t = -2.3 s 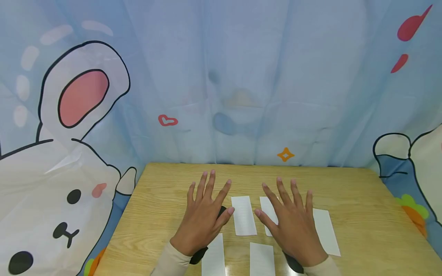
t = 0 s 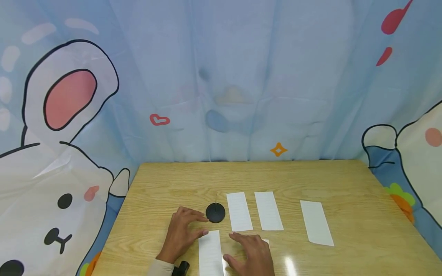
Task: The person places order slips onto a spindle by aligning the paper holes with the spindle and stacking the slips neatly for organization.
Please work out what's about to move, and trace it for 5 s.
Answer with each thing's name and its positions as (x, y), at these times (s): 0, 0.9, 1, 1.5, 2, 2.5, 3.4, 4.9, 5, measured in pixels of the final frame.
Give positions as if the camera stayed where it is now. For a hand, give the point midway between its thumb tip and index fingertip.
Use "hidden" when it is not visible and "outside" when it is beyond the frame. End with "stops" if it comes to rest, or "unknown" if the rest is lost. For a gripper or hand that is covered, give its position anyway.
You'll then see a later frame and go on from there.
white lined paper slip: (211, 254) (210, 253) (211, 252) (212, 252) (212, 254) (211, 253) (215, 238) (217, 220) (216, 218)
left hand: (221, 223) (222, 229) (222, 229) (222, 228) (220, 228) (221, 228) (216, 217) (210, 214) (210, 213)
right hand: (239, 241) (232, 253) (231, 254) (232, 254) (234, 253) (235, 253) (245, 248) (247, 215) (247, 211)

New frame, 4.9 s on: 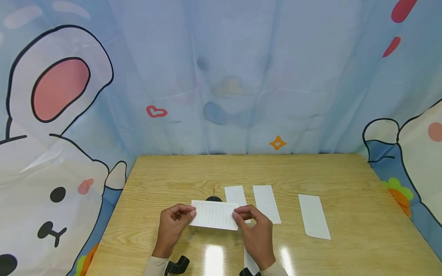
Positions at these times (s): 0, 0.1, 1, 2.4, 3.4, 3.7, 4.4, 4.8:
white lined paper slip: (215, 215) (214, 213) (207, 203) (202, 198) (199, 198) (199, 198) (200, 199) (201, 202)
left hand: (208, 208) (208, 207) (200, 201) (197, 196) (193, 196) (193, 195) (196, 196) (196, 197)
right hand: (245, 210) (245, 206) (236, 192) (231, 186) (227, 185) (226, 185) (227, 186) (229, 189)

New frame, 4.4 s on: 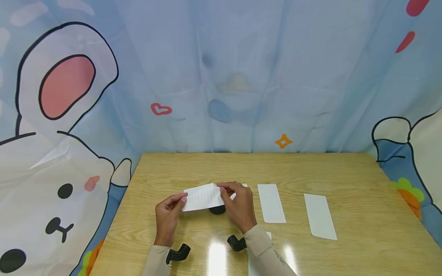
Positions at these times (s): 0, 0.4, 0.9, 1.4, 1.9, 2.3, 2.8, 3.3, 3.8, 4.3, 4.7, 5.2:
white lined paper slip: (204, 197) (205, 200) (206, 201) (206, 201) (207, 205) (208, 207) stops
left hand: (200, 194) (201, 195) (201, 198) (203, 199) (205, 201) (205, 203) (205, 205) (205, 206) (205, 207) (205, 207) (205, 206) (210, 211)
right hand: (231, 184) (233, 188) (233, 190) (233, 189) (235, 194) (235, 197) (236, 199) (235, 200) (235, 200) (235, 201) (235, 203) (238, 204)

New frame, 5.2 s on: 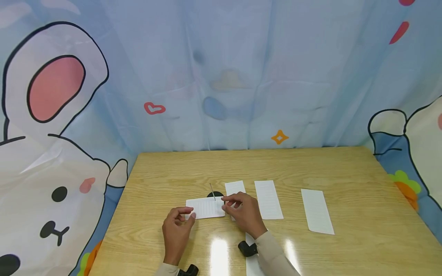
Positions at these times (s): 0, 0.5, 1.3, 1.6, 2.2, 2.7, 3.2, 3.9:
white lined paper slip: (253, 264) (253, 264) (253, 264) (253, 264) (259, 256) (258, 258) (258, 261) (259, 257)
left hand: (207, 209) (218, 217) (238, 232) (246, 239) (260, 254) (262, 256) (260, 251) (259, 245)
right hand: (235, 202) (246, 206) (263, 217) (268, 221) (270, 228) (268, 230) (261, 233) (268, 235)

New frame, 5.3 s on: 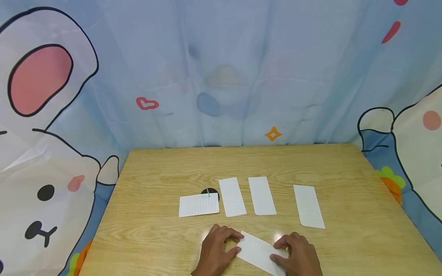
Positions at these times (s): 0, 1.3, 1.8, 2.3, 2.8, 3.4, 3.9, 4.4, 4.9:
white lined paper slip: (262, 254) (262, 252) (263, 250) (259, 251) (252, 243) (248, 238) (238, 230) (229, 218) (220, 208)
left hand: (254, 240) (253, 240) (253, 239) (253, 239) (249, 236) (243, 232) (234, 224) (225, 214) (216, 205)
right hand: (283, 250) (286, 247) (290, 246) (286, 244) (279, 238) (275, 232) (267, 223) (257, 211) (249, 199)

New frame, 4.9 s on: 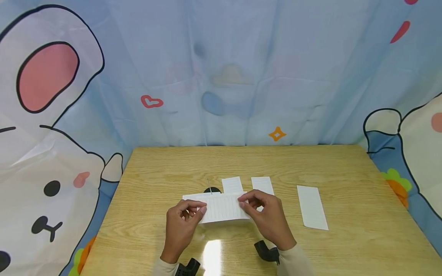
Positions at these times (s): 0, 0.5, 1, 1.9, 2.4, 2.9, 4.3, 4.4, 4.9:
white lined paper slip: (223, 207) (216, 201) (209, 196) (200, 190) (199, 189) (197, 188) (200, 191) (200, 192) (201, 196)
left hand: (219, 204) (213, 198) (205, 194) (197, 186) (195, 185) (192, 185) (196, 188) (196, 188) (199, 193)
right hand: (252, 199) (245, 193) (238, 186) (228, 178) (225, 177) (223, 176) (225, 179) (226, 180) (227, 185)

